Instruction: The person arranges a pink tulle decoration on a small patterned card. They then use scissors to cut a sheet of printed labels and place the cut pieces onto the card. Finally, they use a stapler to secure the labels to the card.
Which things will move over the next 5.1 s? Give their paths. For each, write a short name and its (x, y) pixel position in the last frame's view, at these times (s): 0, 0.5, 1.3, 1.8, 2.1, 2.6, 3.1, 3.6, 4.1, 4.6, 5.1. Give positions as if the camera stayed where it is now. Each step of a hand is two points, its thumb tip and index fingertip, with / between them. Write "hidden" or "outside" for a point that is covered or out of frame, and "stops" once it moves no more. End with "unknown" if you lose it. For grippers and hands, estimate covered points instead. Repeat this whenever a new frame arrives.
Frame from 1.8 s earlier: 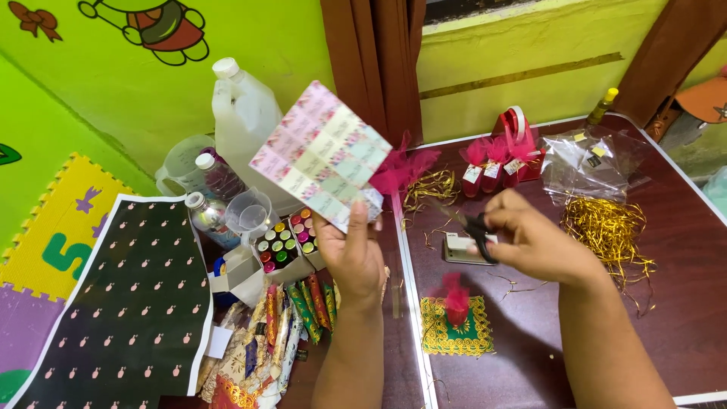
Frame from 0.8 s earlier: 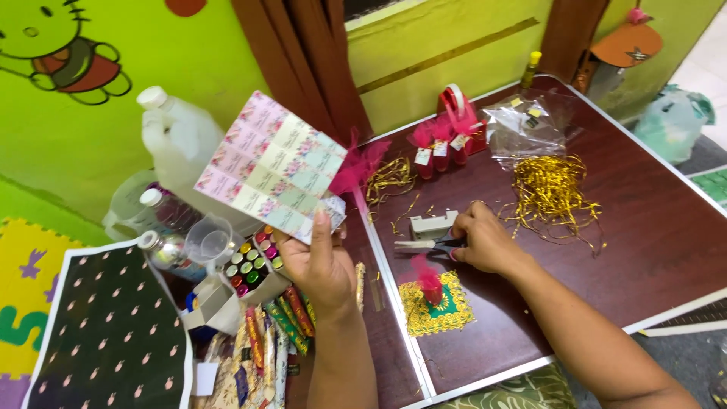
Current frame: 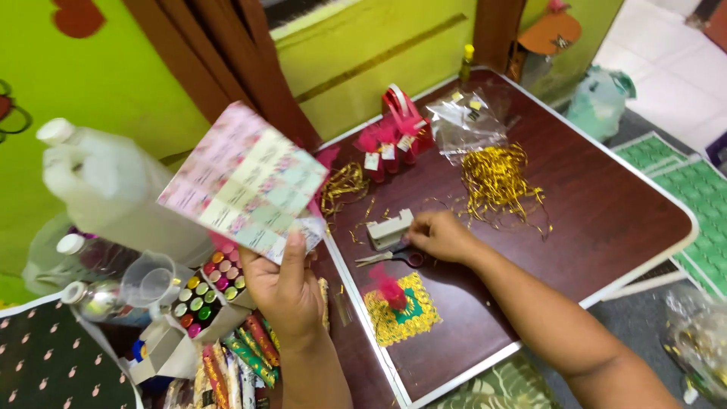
pastel floral label sheet: (244, 182) (437, 203) (438, 206) (343, 179) (311, 192) (324, 230) stops
small cut paper label: hidden hidden (417, 254) (426, 241) (424, 216) (403, 259) hidden hidden hidden (399, 246) (407, 219)
small bottle wrapped in pink tulle: (391, 291) (391, 291) (391, 291) (391, 291) (391, 291) (391, 291) (391, 291) (388, 289) (387, 286) (367, 265) (367, 266)
left hand: (294, 233)/(258, 210) (416, 247)/(412, 242) (412, 239)/(412, 236) (344, 223)/(339, 211) (304, 224)/(297, 221) (370, 252)/(358, 233) (398, 331)/(338, 272) (409, 315)/(367, 271) (411, 305)/(396, 297) (393, 277)/(372, 271) (358, 310)/(355, 302)
right hand: (410, 242)/(411, 239) (430, 248)/(420, 213) (421, 251)/(419, 208) (423, 246)/(422, 233) (419, 218)/(422, 206) (403, 264)/(406, 261) (398, 250)/(404, 250) (395, 247)/(399, 248) (399, 249)/(400, 246) (399, 249)/(397, 238) (412, 223)/(408, 208)

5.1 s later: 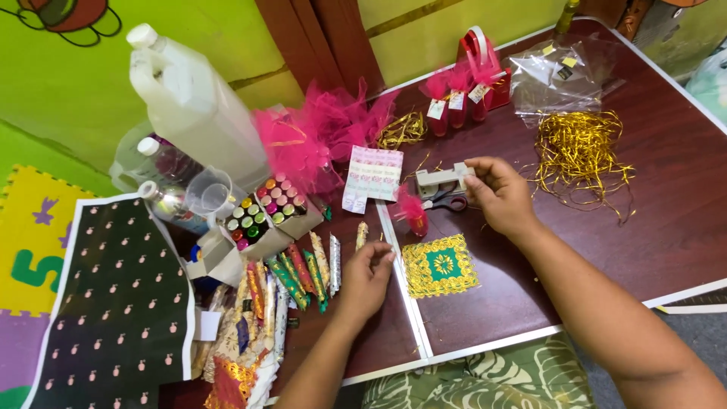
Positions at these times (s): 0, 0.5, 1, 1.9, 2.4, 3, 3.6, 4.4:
small cut paper label: (463, 174) (411, 274) hidden hidden (400, 267) hidden hidden (386, 271)
gray stapler-like hole punch: (441, 182) (441, 182) (438, 183) (465, 160) (496, 165) (425, 285) (416, 270) (428, 271)
left hand: (395, 255)/(393, 247) (415, 279)/(416, 272) (412, 280)/(417, 275) (418, 287)/(421, 284) (397, 273)/(398, 255) (388, 297)/(412, 286) (393, 283)/(400, 284) (391, 283)/(395, 271)
right hand: (468, 179)/(467, 162) (421, 281)/(418, 273) (456, 187)/(451, 166) (475, 158)/(481, 150) (506, 177)/(497, 167) (426, 274)/(415, 263) (430, 267)/(422, 241) (425, 298)/(415, 235)

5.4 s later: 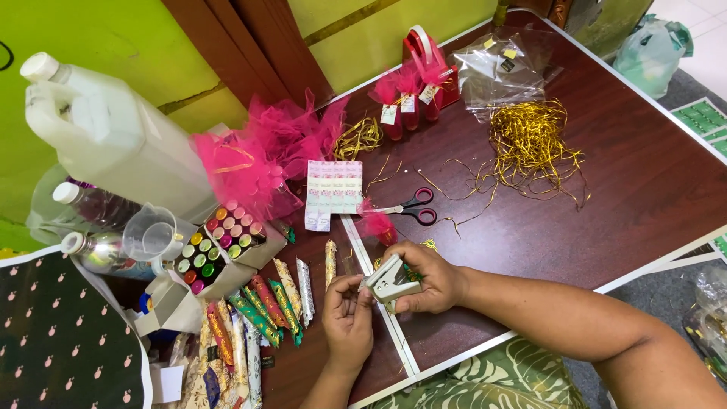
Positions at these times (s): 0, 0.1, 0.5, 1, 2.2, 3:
small cut paper label: (366, 285) (365, 285) (364, 282) (355, 280) (353, 296) (357, 301)
gray stapler-like hole punch: (391, 281) (390, 281) (392, 282) (390, 279) (381, 292) (379, 290)
left hand: (366, 291)/(362, 280) (365, 290)/(362, 281) (363, 288)/(361, 281) (356, 288)/(347, 279) (349, 304)/(343, 302) (351, 303)/(349, 304)
right hand: (399, 307)/(384, 262) (398, 307)/(384, 262) (400, 306)/(384, 260) (399, 292)/(383, 258) (388, 322)/(372, 275) (385, 323)/(376, 275)

